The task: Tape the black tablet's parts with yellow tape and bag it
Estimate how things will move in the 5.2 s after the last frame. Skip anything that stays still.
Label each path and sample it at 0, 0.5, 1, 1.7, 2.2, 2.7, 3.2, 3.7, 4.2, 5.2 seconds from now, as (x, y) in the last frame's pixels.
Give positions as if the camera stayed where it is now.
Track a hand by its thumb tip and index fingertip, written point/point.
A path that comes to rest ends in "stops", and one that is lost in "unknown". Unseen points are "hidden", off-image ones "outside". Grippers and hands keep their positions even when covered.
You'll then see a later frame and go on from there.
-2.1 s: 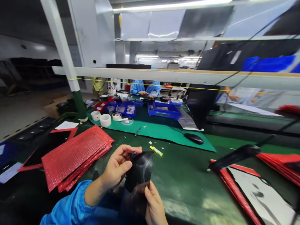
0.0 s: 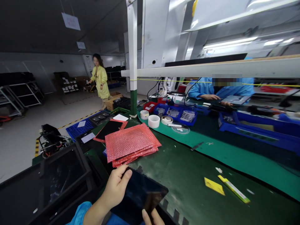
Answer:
black tablet: (137, 198) (145, 216) (152, 217) (159, 206) (155, 202) (158, 203) (159, 203) (161, 202) (161, 200) (164, 202)
yellow lighter: (234, 189) (234, 189) (224, 179) outside (164, 224) (164, 224) (167, 224) (168, 224) (167, 224) outside
left hand: (133, 168)/(137, 174) (142, 205)/(144, 211) (146, 203)/(149, 207) (153, 202)/(156, 204) (154, 202)/(153, 203) (153, 205)/(153, 205) (154, 206)/(155, 204) (154, 205)/(158, 200) (152, 203)/(157, 199) (159, 205)/(160, 202)

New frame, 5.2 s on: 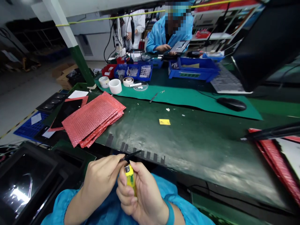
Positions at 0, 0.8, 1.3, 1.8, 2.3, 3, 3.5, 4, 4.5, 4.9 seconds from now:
black tablet: (127, 157) (127, 155) (125, 167) (127, 184) (123, 184) (129, 176) (127, 180) (127, 185) (127, 176) (127, 175)
yellow lighter: (130, 178) (129, 177) (173, 135) (175, 137) (178, 140) stops
small yellow square pad: (165, 122) (165, 122) (165, 122) (164, 122) (151, 140) (137, 168) (130, 181) (124, 182) (139, 169) (137, 171)
left hand: (122, 162)/(125, 158) (118, 162)/(124, 158) (121, 164)/(123, 164) (121, 171)/(119, 177) (126, 180)/(124, 184) (125, 178)/(127, 174) (124, 180)/(128, 175) (124, 179)/(126, 187) (122, 177)/(124, 173) (123, 174)/(125, 171)
right hand: (128, 161)/(124, 182) (128, 161)/(124, 178) (167, 133)/(169, 138) (162, 123)/(163, 116) (153, 137)/(151, 135) (141, 171)/(132, 166) (137, 182)/(129, 183) (132, 183)/(124, 183) (141, 173)/(136, 164) (140, 172)/(136, 169)

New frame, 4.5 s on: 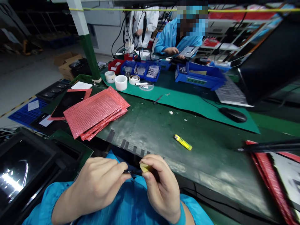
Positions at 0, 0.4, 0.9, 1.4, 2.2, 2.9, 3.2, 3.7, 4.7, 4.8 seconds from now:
black tablet: (129, 173) (130, 172) (130, 172) (130, 165) (130, 164) (129, 168) (129, 163) (135, 170) (131, 174) (131, 174)
small yellow square pad: (145, 167) (145, 169) (137, 172) (138, 168) (140, 162) (136, 169) (162, 133) (159, 129) stops
left hand: (125, 174)/(127, 169) (126, 170)/(128, 167) (128, 167)/(127, 173) (125, 163)/(128, 161) (126, 160)/(128, 158) (124, 160)/(124, 166) (126, 165)/(128, 162) (130, 169)/(131, 167) (127, 172)/(130, 177) (127, 172)/(129, 177)
right hand: (144, 171)/(141, 162) (144, 171)/(141, 167) (133, 165)/(131, 165) (135, 161)/(133, 159) (136, 155)/(135, 155) (131, 159)/(129, 159) (159, 132)/(160, 128) (142, 175)/(140, 167) (144, 182)/(136, 173) (144, 183)/(136, 173)

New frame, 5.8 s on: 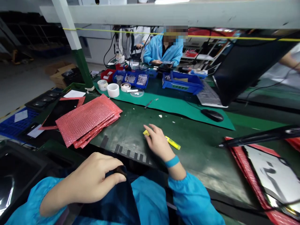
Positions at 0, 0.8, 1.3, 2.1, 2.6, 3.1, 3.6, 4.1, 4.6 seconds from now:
black tablet: (112, 200) (112, 208) (115, 210) (115, 210) (116, 210) (115, 211) stops
small yellow square pad: (146, 133) (143, 147) (131, 177) (138, 179) (132, 175) (131, 176) (144, 173) (139, 181) (129, 172)
left hand: (123, 173)/(121, 180) (125, 190)/(115, 194) (127, 191)/(116, 193) (126, 187)/(114, 189) (127, 188)/(118, 190) (126, 189)/(115, 190) (125, 189)/(113, 191) (127, 189)/(118, 193) (126, 189)/(122, 192)
right hand: (147, 135)/(143, 129) (145, 152)/(142, 143) (139, 188)/(127, 173) (146, 190)/(133, 176) (139, 186)/(127, 173) (137, 188)/(126, 175) (144, 177)/(139, 158) (132, 173)/(134, 175) (122, 163)/(126, 172)

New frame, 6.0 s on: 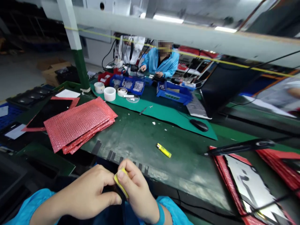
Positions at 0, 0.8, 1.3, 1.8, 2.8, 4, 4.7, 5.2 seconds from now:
black tablet: (112, 209) (117, 185) (147, 135) (154, 127) (155, 124) (154, 126) (157, 126) (151, 122)
small yellow square pad: (121, 181) (146, 135) (140, 119) stops
left hand: (117, 199)/(121, 202) (121, 160)/(113, 170) (148, 122)/(148, 127) (153, 118)/(152, 123) (155, 117)/(155, 122) (155, 109)/(149, 120) (157, 110)/(149, 122) (152, 106)/(154, 113)
right hand: (122, 173)/(121, 179) (146, 137)/(148, 138) (158, 120)/(150, 119) (161, 112)/(155, 115) (163, 111)/(156, 114) stops

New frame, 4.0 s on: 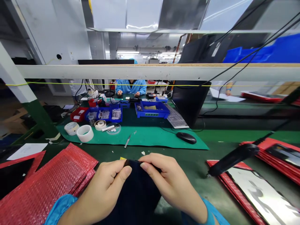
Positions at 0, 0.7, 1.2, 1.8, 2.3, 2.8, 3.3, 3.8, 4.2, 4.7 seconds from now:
black tablet: (135, 195) (138, 197) (129, 192) (133, 188) (131, 191) (127, 191) (123, 194) (130, 188) (133, 185) (135, 183)
left hand: (130, 165)/(127, 182) (131, 170)/(127, 190) (125, 162)/(131, 170) (123, 169)/(136, 166) (128, 171)/(135, 171) (129, 173)/(138, 168) (129, 174)/(141, 169) (131, 170)/(138, 169) (132, 168)/(136, 166) (131, 166)/(135, 166)
right hand: (141, 164)/(136, 168) (142, 168)/(135, 173) (140, 167)/(135, 169) (142, 167)/(136, 166) (139, 168)/(132, 163) unknown

